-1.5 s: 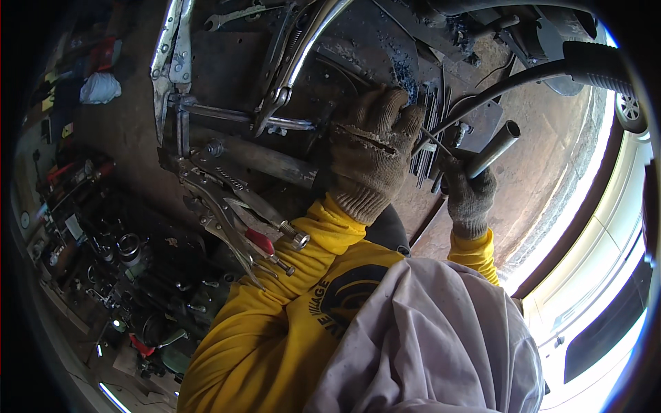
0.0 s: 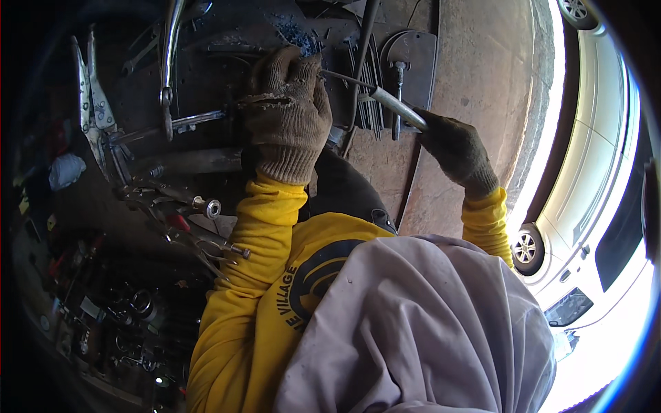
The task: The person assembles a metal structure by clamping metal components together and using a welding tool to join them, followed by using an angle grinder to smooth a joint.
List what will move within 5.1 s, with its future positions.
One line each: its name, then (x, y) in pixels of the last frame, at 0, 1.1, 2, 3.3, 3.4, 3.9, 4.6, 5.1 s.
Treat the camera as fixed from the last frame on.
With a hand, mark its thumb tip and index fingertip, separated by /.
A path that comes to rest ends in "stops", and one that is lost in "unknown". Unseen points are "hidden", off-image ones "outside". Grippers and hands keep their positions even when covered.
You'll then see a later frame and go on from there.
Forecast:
short silver metal pipe: (400, 108) (322, 109) (289, 125) (293, 129) (293, 126) (286, 124) (292, 117) (387, 140)
long bent metal rod: (344, 77) (251, 62) (275, 90) hidden hidden hidden (280, 81) (290, 86)
left hand: (319, 78)/(315, 59) (327, 328)/(346, 317) (261, 73)/(284, 65) (285, 67)/(285, 62) (283, 67)/(283, 61) (282, 64)/(286, 60) (260, 66)/(270, 59) (281, 76)/(294, 63)
right hand: (422, 137)/(418, 111) (339, 155)/(334, 141) (285, 179)/(289, 171) (282, 180)/(291, 165) (283, 178)/(298, 161) (271, 179)/(300, 154) (284, 175)/(292, 159) (385, 169)/(389, 156)

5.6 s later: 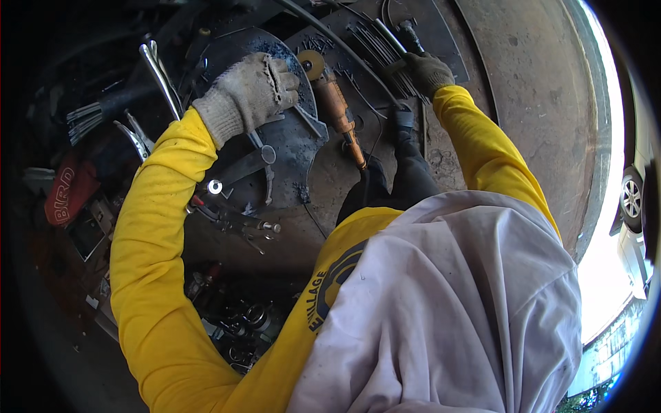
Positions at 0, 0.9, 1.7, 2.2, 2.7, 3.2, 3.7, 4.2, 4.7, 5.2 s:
short silver metal pipe: (393, 39) (335, 171) (335, 171) (335, 171) (335, 171) (335, 171) (335, 171) (335, 171) hidden hidden
long bent metal rod: (268, 119) (209, 239) (328, 189) (261, 171) (250, 165) (252, 174) (255, 170) (242, 159) hidden hidden
left hand: (280, 103)/(291, 93) (161, 183)/(177, 172) (225, 264)/(227, 251) (282, 242)/(281, 239) (276, 234)/(277, 233) (278, 236)/(279, 234) (281, 238)/(282, 236) (273, 235)/(273, 231) (231, 214)/(241, 204) (224, 196)/(239, 185)
right hand: (414, 68)/(408, 53) (292, 237)/(277, 210) (327, 209)/(328, 195) (267, 193)/(267, 177) (261, 194)/(263, 180) (258, 196)/(258, 184) (258, 191)/(260, 178) (253, 194)/(255, 177) (250, 202)/(247, 193) (255, 212)/(247, 199)

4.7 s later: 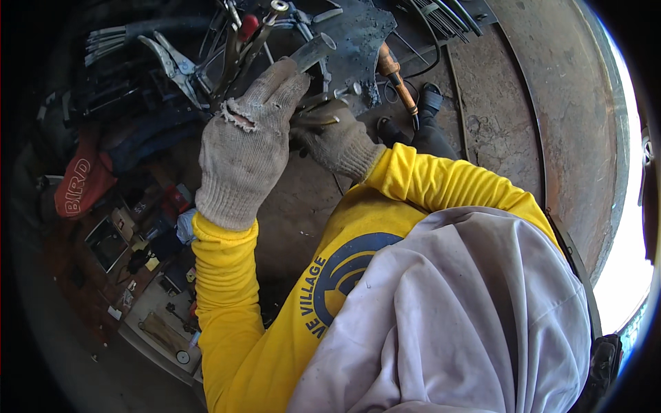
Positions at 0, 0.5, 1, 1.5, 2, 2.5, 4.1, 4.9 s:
left hand: (279, 106)/(299, 81) (267, 103)/(289, 83) (271, 71)/(275, 62) (270, 82)/(279, 73) (260, 86)/(268, 75) (264, 89)/(269, 80) (268, 98)/(264, 88) (283, 98)/(285, 90)
right hand: (296, 130)/(291, 124) (306, 130)/(294, 118) (329, 116)/(323, 97) (312, 128)/(303, 114) (305, 135)/(300, 124) (463, 160)/(460, 145) (430, 166)/(432, 165) (313, 139)/(313, 129)

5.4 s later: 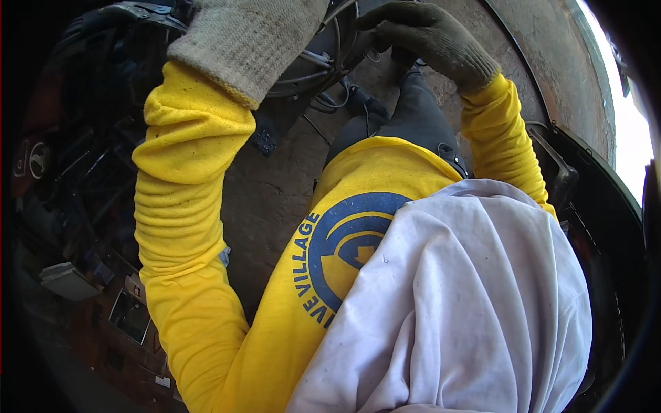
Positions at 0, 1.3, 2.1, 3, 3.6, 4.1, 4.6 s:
left hand: outside (312, 40)/(309, 15) (307, 33)/(315, 0) (304, 29)/outside (307, 33)/(313, 12) (303, 25)/(310, 3) (301, 15)/outside
right hand: (373, 32)/(360, 31) outside outside outside outside outside outside

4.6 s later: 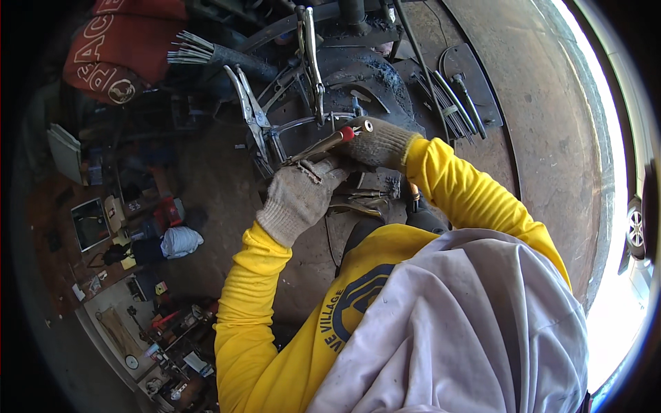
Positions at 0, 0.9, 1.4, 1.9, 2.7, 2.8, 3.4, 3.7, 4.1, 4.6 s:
short thin metal rod: (387, 131) (440, 205) (422, 144) (404, 142) (399, 131) (402, 132) hidden hidden hidden hidden
orange angle grinder: (413, 189) (413, 189) (413, 189) (399, 137) (489, 199) (497, 201) (534, 212) (574, 259) (575, 265) (560, 263)
left hand: (329, 185)/(345, 168) (406, 247)/(413, 220) (399, 169)/(398, 146) (381, 162)/(381, 141) (381, 159)/(374, 138) (384, 161)/(376, 138) (512, 181)/(483, 148) (519, 205)/(513, 178) (517, 212)/(517, 185) (512, 204)/(511, 176)
right hand: (332, 146)/(333, 152) (425, 216)/(420, 209) (417, 181)/(430, 179) (392, 183)/(401, 181) (469, 249)/(475, 241) (472, 246)/(478, 237) (471, 220)/(486, 206) (490, 247)/(476, 215) (484, 250)/(475, 223) (504, 246)/(477, 215)

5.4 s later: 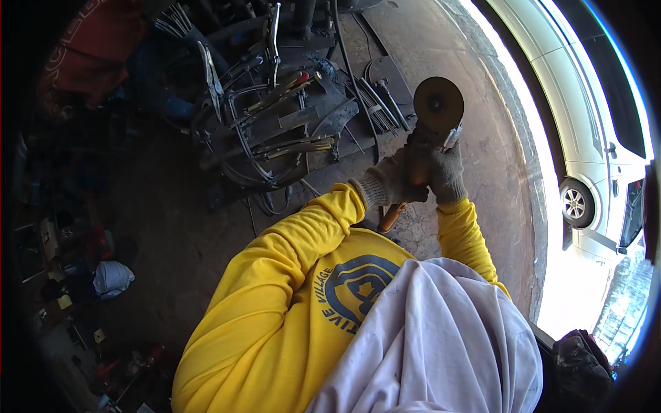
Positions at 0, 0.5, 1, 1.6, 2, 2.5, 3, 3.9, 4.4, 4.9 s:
orange angle grinder: (422, 157) (419, 159) (434, 148) (437, 141) (430, 129) (417, 119) stops
left hand: (423, 195)/(418, 156) (336, 125)/(334, 108) (334, 133)/(336, 120) (332, 136)/(336, 122) (328, 136)/(331, 122) (331, 137)/(334, 122) stops
right hand: (419, 142)/(432, 122) (422, 155)/(429, 139) (415, 154)/(422, 139) (403, 161)/(412, 140) (393, 157)/(403, 132) (383, 152)/(394, 126) (382, 151)/(397, 124) (382, 148)/(398, 121) (387, 156)/(402, 130) (385, 151)/(400, 123)

